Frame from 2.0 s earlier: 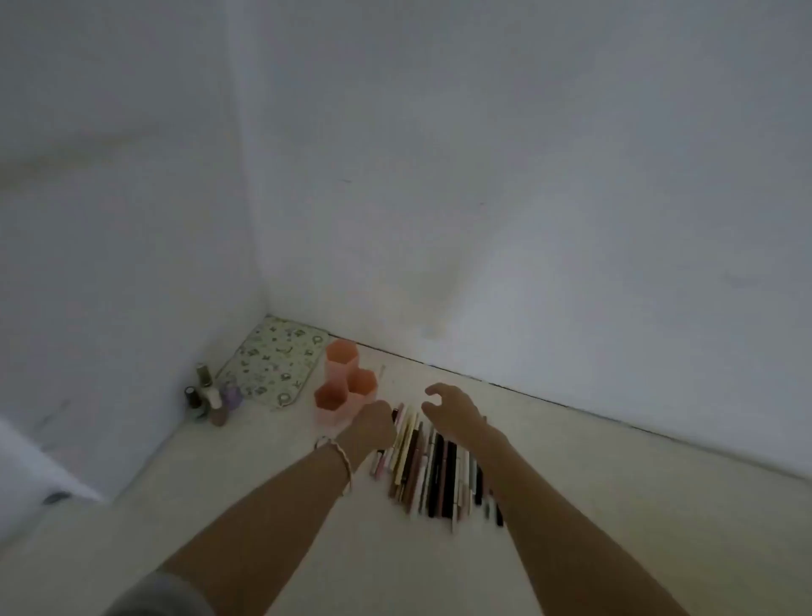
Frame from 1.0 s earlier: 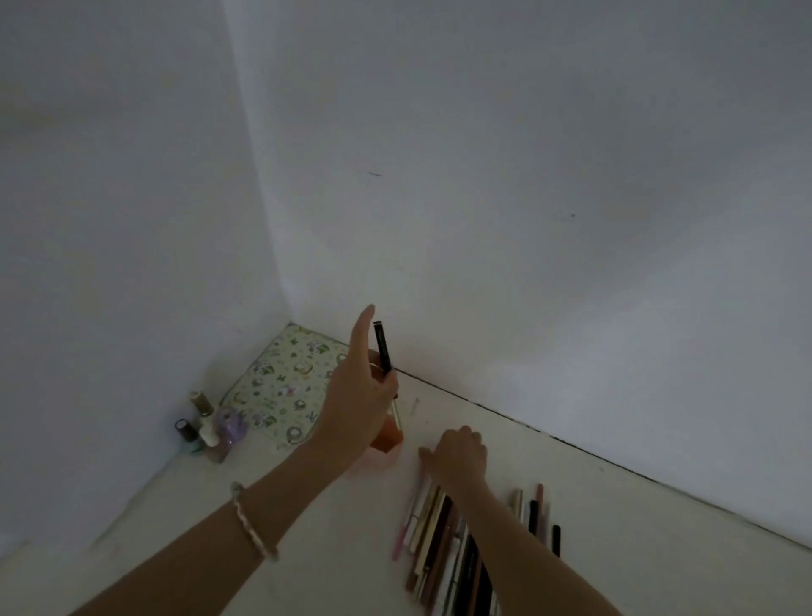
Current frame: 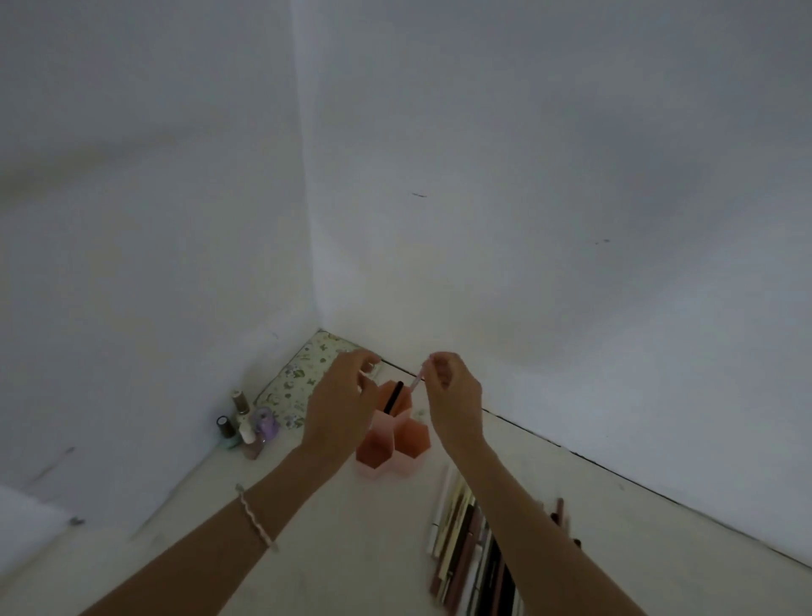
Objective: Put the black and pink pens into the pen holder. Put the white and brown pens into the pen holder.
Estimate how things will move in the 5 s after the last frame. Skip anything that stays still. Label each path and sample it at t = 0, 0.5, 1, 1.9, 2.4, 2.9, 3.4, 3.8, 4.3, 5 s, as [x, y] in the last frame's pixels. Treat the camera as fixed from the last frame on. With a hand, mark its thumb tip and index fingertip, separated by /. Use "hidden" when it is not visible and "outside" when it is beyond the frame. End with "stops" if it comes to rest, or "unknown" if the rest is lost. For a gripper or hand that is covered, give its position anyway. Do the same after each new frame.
white pen: [441, 505] [446, 438] [450, 370] [393, 409] hidden hidden hidden hidden hidden hidden
cream pen: [448, 518] [447, 522] [447, 525] [409, 384] [406, 398] hidden hidden hidden hidden hidden
reddish-brown pen: [444, 534] [444, 534] [444, 534] [444, 534] [463, 492] [478, 460] [435, 382] [385, 379] hidden hidden
dark brown pen with silver end: hidden hidden hidden [460, 541] [460, 541] [460, 541] [470, 498] [484, 392] [405, 402] hidden
pale yellow pen: hidden hidden hidden [447, 534] [447, 534] [447, 534] [447, 534] [447, 534] [447, 534] [439, 563]
left hand: [367, 372]/[378, 359] [457, 519]/[453, 528] [458, 390]/[439, 333] [344, 368]/[356, 342] [415, 497]/[416, 476] [464, 473]/[458, 471] [427, 381]/[418, 328] [387, 375]/[384, 356] [369, 373]/[382, 351] [448, 505]/[446, 456]
right hand: [429, 363]/[429, 356] [508, 441]/[498, 430] [460, 462]/[476, 473] [433, 359]/[432, 357] [513, 416]/[501, 408] [500, 474]/[499, 487] [493, 449]/[492, 462] [526, 358]/[526, 351] [430, 390]/[422, 379] [520, 460]/[504, 449]

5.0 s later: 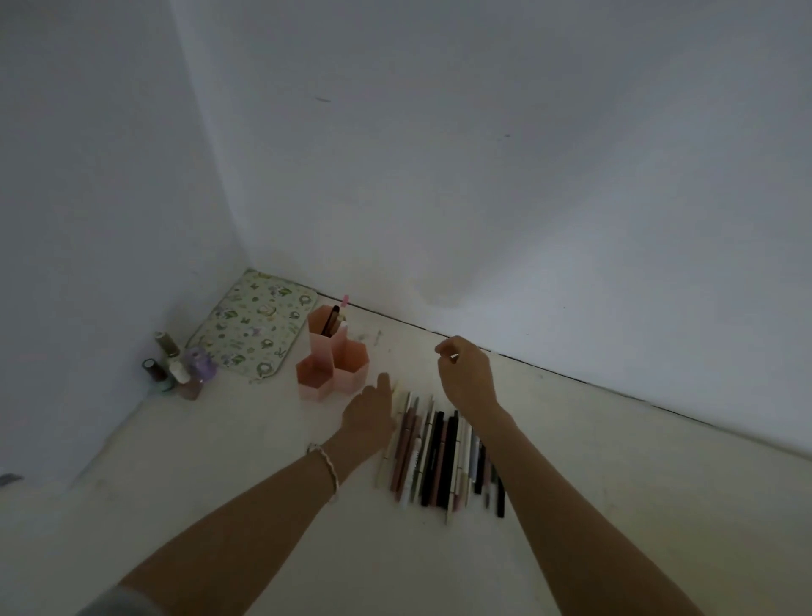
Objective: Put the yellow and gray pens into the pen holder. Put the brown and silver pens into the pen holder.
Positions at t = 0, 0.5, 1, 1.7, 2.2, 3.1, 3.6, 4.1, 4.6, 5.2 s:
pale yellow pen: [384, 457] [372, 296] [286, 246] hidden hidden hidden hidden hidden hidden hidden
gray pen with clear cap: [406, 445] [408, 399] [410, 353] [363, 331] [326, 314] hidden hidden hidden hidden hidden
beige-gold pen: [396, 445] [396, 445] [396, 445] [396, 445] [357, 372] [292, 252] [310, 318] stops
rose-brown pen: [401, 453] [401, 453] [401, 453] [401, 453] [401, 453] [395, 363] [332, 301] hidden hidden hidden
slim silver pen: hidden hidden [403, 445] [403, 445] [403, 445] [403, 445] [403, 445] [403, 445] [417, 424] [400, 368]
left hand: [389, 410]/[385, 370] [380, 328]/[370, 264] [306, 270]/[279, 220] [323, 315]/[336, 298] [394, 438]/[382, 411] [312, 274]/[272, 215] [279, 285]/[286, 277] [406, 410]/[400, 409] [416, 419]/[405, 424] [401, 359]/[396, 314]
right hand: [449, 361]/[435, 353] [397, 394]/[407, 404] [428, 306]/[431, 308] [372, 295]/[370, 286] [434, 363]/[424, 358] [403, 329]/[406, 334] [360, 285]/[357, 277] [446, 345]/[440, 323] [470, 374]/[459, 365] [412, 421]/[415, 422]

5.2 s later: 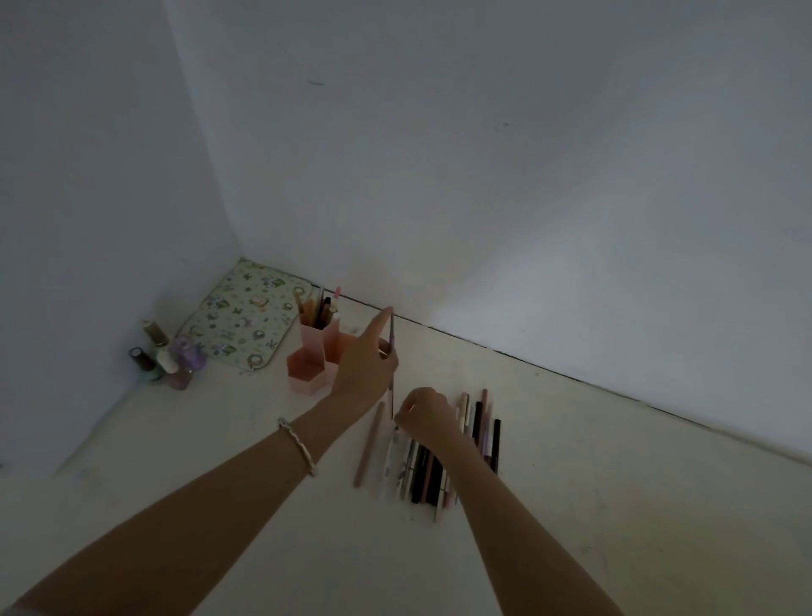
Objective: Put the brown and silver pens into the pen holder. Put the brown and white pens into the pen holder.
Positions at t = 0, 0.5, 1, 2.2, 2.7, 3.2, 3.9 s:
slim silver pen: [392, 362] [358, 309] [316, 306] hidden hidden hidden hidden
white patterned pen: [390, 464] [374, 425] [336, 281] hidden hidden hidden hidden
dusty pink-brown pen: [369, 445] [369, 445] [369, 445] [389, 372] [377, 362] [302, 291] hidden
slim off-white pen: hidden hidden hidden [412, 456] [412, 456] [415, 322] hidden
left hand: [393, 354]/[389, 307] [362, 302]/[352, 257] [267, 300]/[275, 279] [393, 379]/[397, 322] [384, 362]/[382, 311] [309, 293]/[308, 266] [323, 317]/[330, 304]
right hand: [403, 416]/[407, 418] [390, 394]/[388, 376] [370, 277]/[379, 264] [434, 393]/[438, 405] [418, 387]/[423, 407] [429, 282]/[432, 283] [373, 314]/[363, 281]

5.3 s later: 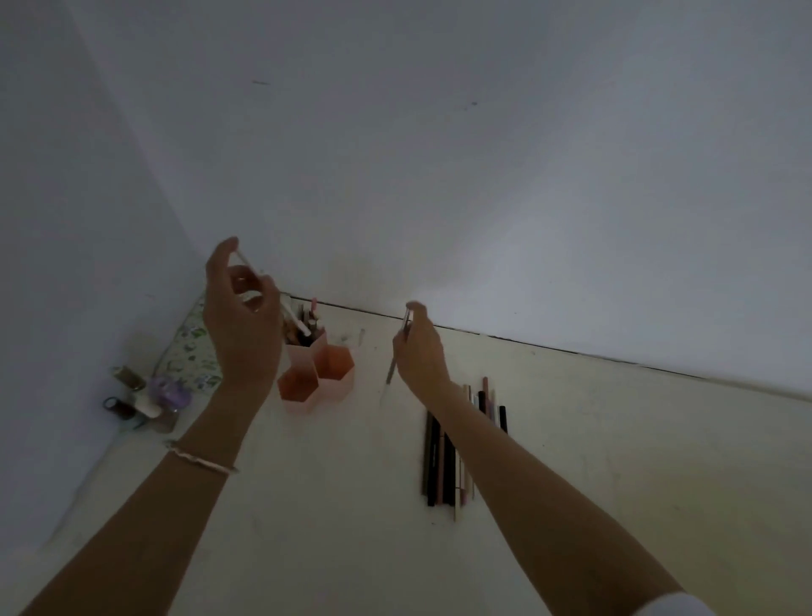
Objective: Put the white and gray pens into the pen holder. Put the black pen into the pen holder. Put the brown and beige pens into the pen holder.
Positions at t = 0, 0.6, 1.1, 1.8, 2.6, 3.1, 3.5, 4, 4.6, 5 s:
slim white pen: [273, 293] [278, 311] [301, 339] stops
silver-gray pen: [398, 347] [360, 289] [302, 322] hidden hidden hidden hidden hidden hidden hidden
dark brown pen: [425, 457] [425, 457] [425, 457] [438, 438] [382, 335] hidden hidden hidden hidden hidden
black pen: [433, 464] [433, 464] [433, 464] [433, 464] [405, 428] [382, 304] [305, 323] [305, 329] hidden hidden
brown pen: [440, 467] [440, 467] [440, 467] [440, 467] [440, 467] [440, 467] [440, 467] [440, 467] [419, 409] [403, 377]
left hand: [261, 275]/[234, 237] [270, 293]/[258, 257] [247, 324]/[255, 300] [435, 434]/[419, 421] [355, 315]/[336, 280] [282, 317]/[282, 304] [261, 307]/[265, 280] [434, 419]/[430, 403] [418, 393]/[413, 353] [402, 367]/[400, 327]
right hand: [408, 334]/[406, 308] [393, 266]/[404, 233] [320, 307]/[312, 294] [504, 362]/[489, 339] [388, 395]/[402, 408] [400, 284]/[414, 262] [313, 321]/[308, 304] [471, 339]/[464, 311] [461, 389]/[460, 392] [450, 402]/[449, 404]

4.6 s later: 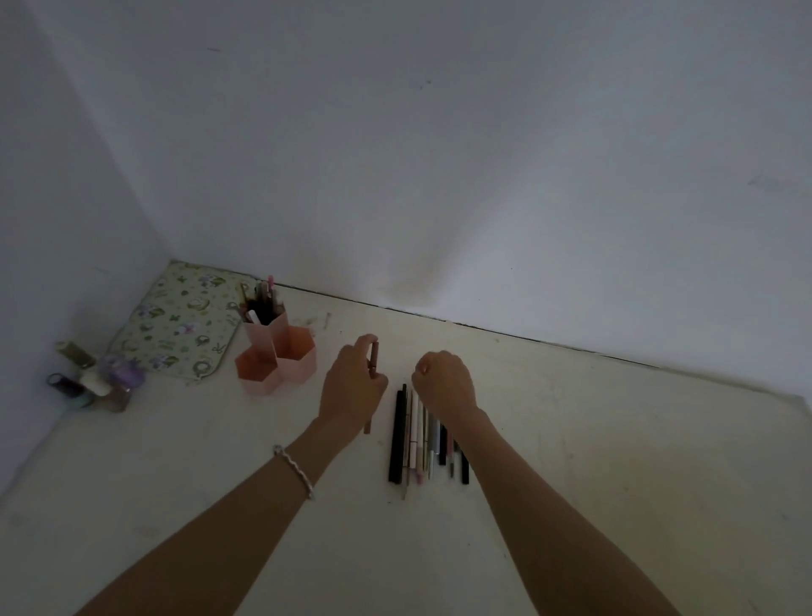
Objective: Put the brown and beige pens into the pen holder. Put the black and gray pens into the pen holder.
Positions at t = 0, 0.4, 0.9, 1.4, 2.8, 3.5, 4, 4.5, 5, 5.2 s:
brown pen: [372, 385] [355, 353] [263, 278] hidden hidden hidden hidden hidden hidden hidden
light beige pen: [420, 434] [420, 434] [391, 374] [312, 250] [254, 308] [254, 308] [254, 308] [254, 308] hidden hidden
thick black pen: [395, 436] [395, 436] [395, 436] [395, 436] [306, 311] [300, 325] stops
thin black pen: [401, 434] [401, 434] [401, 434] [401, 434] [355, 430] [298, 310] [281, 311] stops
light brown pen: hidden [358, 434] [358, 434] [358, 434] [358, 434] [358, 434] [367, 458] [347, 357] [277, 301] [286, 313]
gray pen: hidden [372, 439] [372, 439] [372, 439] [372, 439] [372, 439] [372, 439] [384, 445] [379, 385] [354, 335]
left hand: [378, 374]/[375, 335] [363, 348]/[361, 308] [273, 278]/[247, 238] [242, 300]/[240, 283] [312, 308]/[297, 259] [259, 313]/[266, 293] [362, 406]/[348, 376] [354, 343]/[347, 304] [282, 290]/[260, 249] [275, 302]/[271, 279]
right hand: [423, 371]/[422, 376] [413, 385]/[412, 387] [404, 334]/[409, 325] [344, 244]/[356, 230] [366, 387]/[364, 368] [342, 290]/[340, 275] [398, 335]/[389, 310] [395, 398]/[390, 404] [388, 352]/[392, 340] [387, 306]/[392, 286]

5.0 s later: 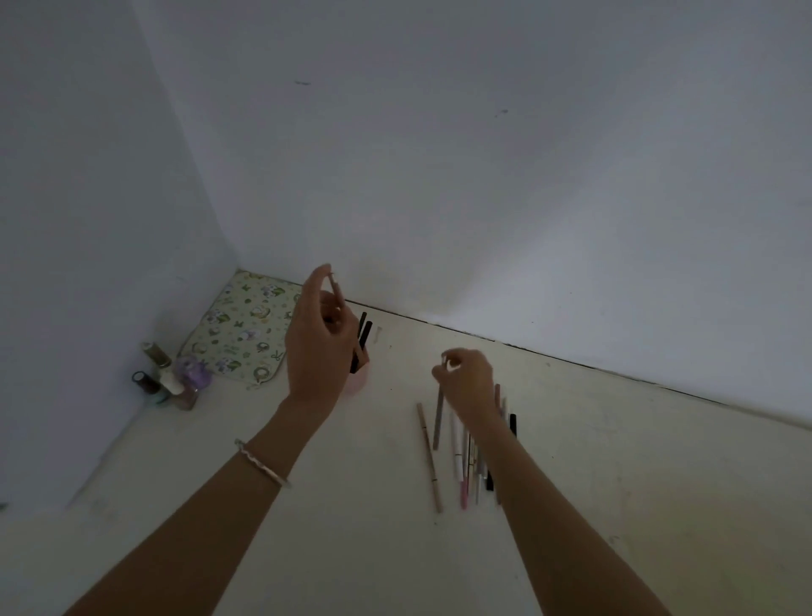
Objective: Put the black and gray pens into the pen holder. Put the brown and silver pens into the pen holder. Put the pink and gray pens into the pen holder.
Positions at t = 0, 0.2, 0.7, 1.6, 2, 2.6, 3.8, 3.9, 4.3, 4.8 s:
light brown pen: [348, 319] [354, 331] [368, 354] [368, 354] [368, 354] hidden hidden hidden hidden hidden
gray pen: [439, 406] [424, 359] hidden hidden hidden hidden hidden hidden hidden hidden
rose-gold pen: [430, 457] [430, 457] [430, 457] [393, 347] [348, 327] hidden hidden hidden hidden hidden
white pen with silver band: [457, 447] [457, 447] [457, 447] [431, 377] [419, 343] [369, 358] [369, 358] [369, 358] hidden hidden
pink pen: [464, 470] [464, 470] [464, 470] [464, 470] [464, 470] [464, 470] [418, 396] [413, 404] [382, 325] [366, 345]
slim gray pen: [477, 472] [477, 472] [477, 472] [477, 472] [477, 472] [477, 472] [477, 472] [479, 480] [480, 353] [406, 329]
left hand: [346, 306]/[330, 267] [338, 317]/[336, 294] [354, 354]/[360, 352] [396, 347]/[385, 280] [348, 336]/[350, 306] [404, 386]/[416, 362] [417, 402]/[413, 349] [416, 404]/[414, 346] [389, 337]/[374, 282] [311, 333]/[319, 301]
right hand: [440, 370]/[443, 358] [443, 326]/[449, 306] [396, 341]/[390, 324] [443, 407]/[438, 384] [426, 330]/[430, 313] [438, 347]/[433, 327] [479, 406]/[473, 408] [471, 403]/[467, 404] [478, 352]/[476, 342] [433, 305]/[440, 294]

